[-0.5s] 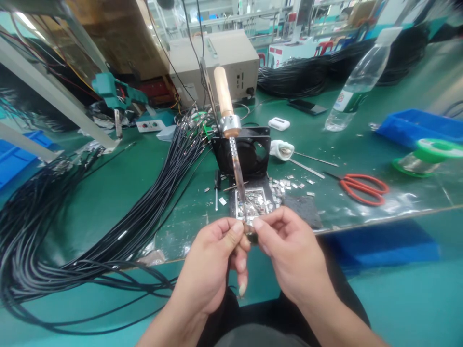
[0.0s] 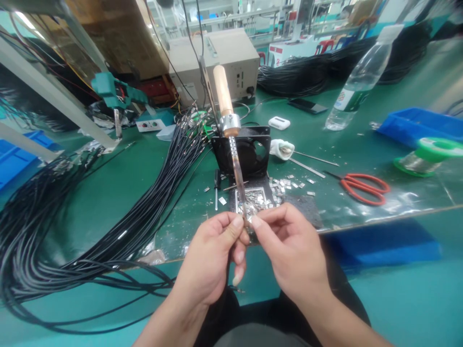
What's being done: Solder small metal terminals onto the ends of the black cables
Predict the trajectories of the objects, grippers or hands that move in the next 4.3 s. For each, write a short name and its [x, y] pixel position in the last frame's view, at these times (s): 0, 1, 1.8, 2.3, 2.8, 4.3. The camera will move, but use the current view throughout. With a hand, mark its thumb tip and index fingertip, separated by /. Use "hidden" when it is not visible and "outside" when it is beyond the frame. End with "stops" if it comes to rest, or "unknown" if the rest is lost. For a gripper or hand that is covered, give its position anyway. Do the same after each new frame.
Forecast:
black cable with metal terminal: [245, 225] [246, 224] [247, 225] [245, 224] [245, 229] [226, 243]
gray square pad: [305, 208] [305, 208] [305, 208] [305, 208] [305, 208] [276, 218]
left hand: [248, 212]/[246, 236] [249, 212]/[246, 237] [248, 218]/[246, 239] [248, 215]/[244, 236] [245, 224]/[246, 237] [230, 244]/[226, 253]
right hand: [252, 216]/[259, 224] [254, 218]/[258, 226] [255, 214]/[261, 220] [252, 209]/[260, 217] [250, 214]/[260, 221] [281, 206]/[289, 206]

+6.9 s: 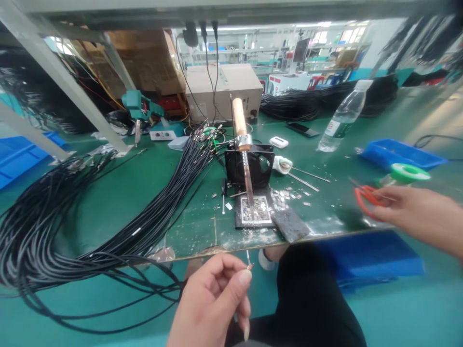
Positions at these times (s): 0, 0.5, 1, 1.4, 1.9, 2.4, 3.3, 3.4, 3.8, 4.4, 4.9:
black cable with metal terminal: [250, 266] [255, 270] [259, 274] [261, 274] [261, 274] [262, 274] [250, 272] [249, 270] [253, 277] [263, 281] [266, 281]
red-handled scissors: [367, 197] [337, 235] [278, 308] [276, 306] [276, 309] [276, 310] [305, 287] [321, 265] [346, 216] [341, 218] [341, 218]
left hand: [251, 264]/[247, 278] [257, 268]/[256, 281] [260, 274]/[259, 291] [260, 274]/[260, 293] [261, 274]/[262, 292] [263, 273]/[265, 293] [249, 269]/[251, 290] [245, 268]/[247, 289] [249, 269]/[250, 295] [261, 276]/[259, 299] [272, 279]/[264, 303]

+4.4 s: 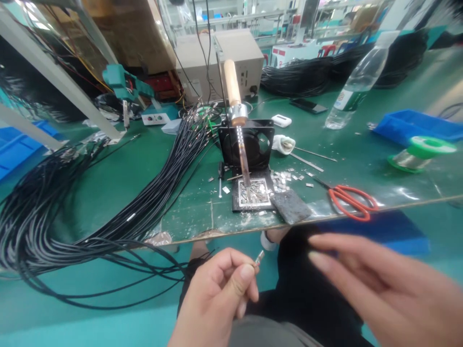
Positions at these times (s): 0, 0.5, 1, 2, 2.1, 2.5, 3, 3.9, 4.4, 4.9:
black cable with metal terminal: [258, 263] [261, 264] [261, 264] [257, 258] [258, 257] [257, 247] [252, 231] [251, 216] stops
left hand: [255, 258]/[254, 280] [266, 262]/[259, 285] [262, 261]/[260, 286] [256, 253]/[256, 273] [256, 252]/[255, 273] [257, 243]/[254, 263] [251, 228]/[250, 247] [254, 210]/[244, 225] [252, 212]/[243, 226] [253, 213]/[242, 228]
right hand: [320, 254]/[314, 242] [274, 271]/[266, 268] [271, 275]/[265, 271] [262, 247]/[273, 273] [263, 245]/[273, 271] [264, 237]/[272, 262] [258, 221]/[265, 245] [257, 208]/[264, 231] stops

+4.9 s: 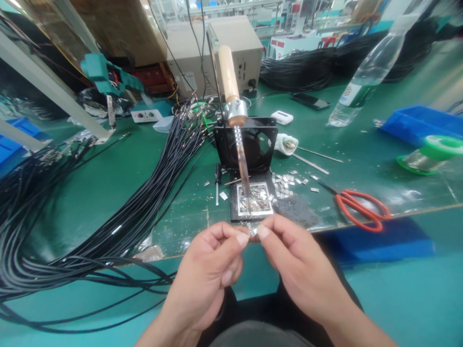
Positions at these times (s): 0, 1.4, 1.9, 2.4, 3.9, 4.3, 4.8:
black cable with metal terminal: [251, 233] [246, 224] [250, 225] [250, 222] [249, 222] [250, 225] [251, 228]
short piece of solder wire: hidden hidden hidden [281, 254] [259, 231] [260, 233] [262, 236]
left hand: [255, 231]/[242, 246] [248, 221]/[232, 239] [252, 222]/[237, 244] [250, 216]/[238, 240] [252, 219]/[241, 237] stops
right hand: [258, 225]/[267, 250] [268, 270]/[265, 278] unknown

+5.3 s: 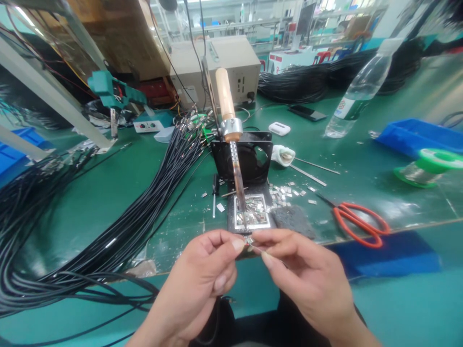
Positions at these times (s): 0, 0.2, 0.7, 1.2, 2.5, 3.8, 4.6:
black cable with metal terminal: [247, 242] [247, 240] [246, 237] [245, 237] [246, 232] stops
short piece of solder wire: [258, 249] [257, 247] [255, 246] [254, 246] [255, 235] stops
left hand: [249, 237]/[242, 253] [250, 236]/[242, 253] [248, 234]/[241, 250] [245, 232]/[241, 247] [242, 221]/[240, 235] stops
right hand: [264, 257]/[265, 265] [264, 255]/[265, 262] [261, 254]/[261, 260] [260, 253]/[260, 259] [259, 243]/[258, 247] stops

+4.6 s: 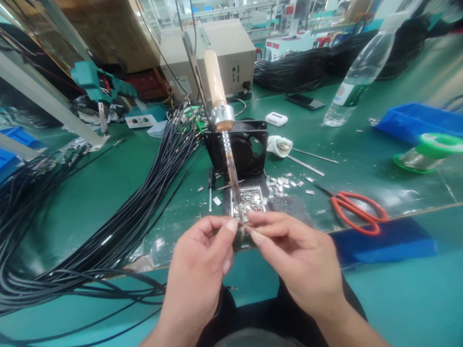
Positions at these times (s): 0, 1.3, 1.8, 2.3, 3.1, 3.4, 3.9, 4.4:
black cable with metal terminal: [240, 225] [241, 224] [242, 228] [242, 241] [243, 232] [241, 223] stops
short piece of solder wire: [250, 227] [250, 227] [254, 231] [262, 234] [273, 237] [270, 227] [271, 225] hidden
left hand: [236, 215]/[235, 227] [235, 215]/[235, 227] [241, 223]/[238, 237] [244, 239]/[240, 246] [239, 227]/[235, 240] [236, 218]/[233, 232] stops
right hand: [255, 237]/[253, 241] [253, 234]/[252, 238] [258, 234]/[256, 241] [260, 235]/[253, 244] [248, 225]/[250, 245] [244, 216]/[249, 236] stops

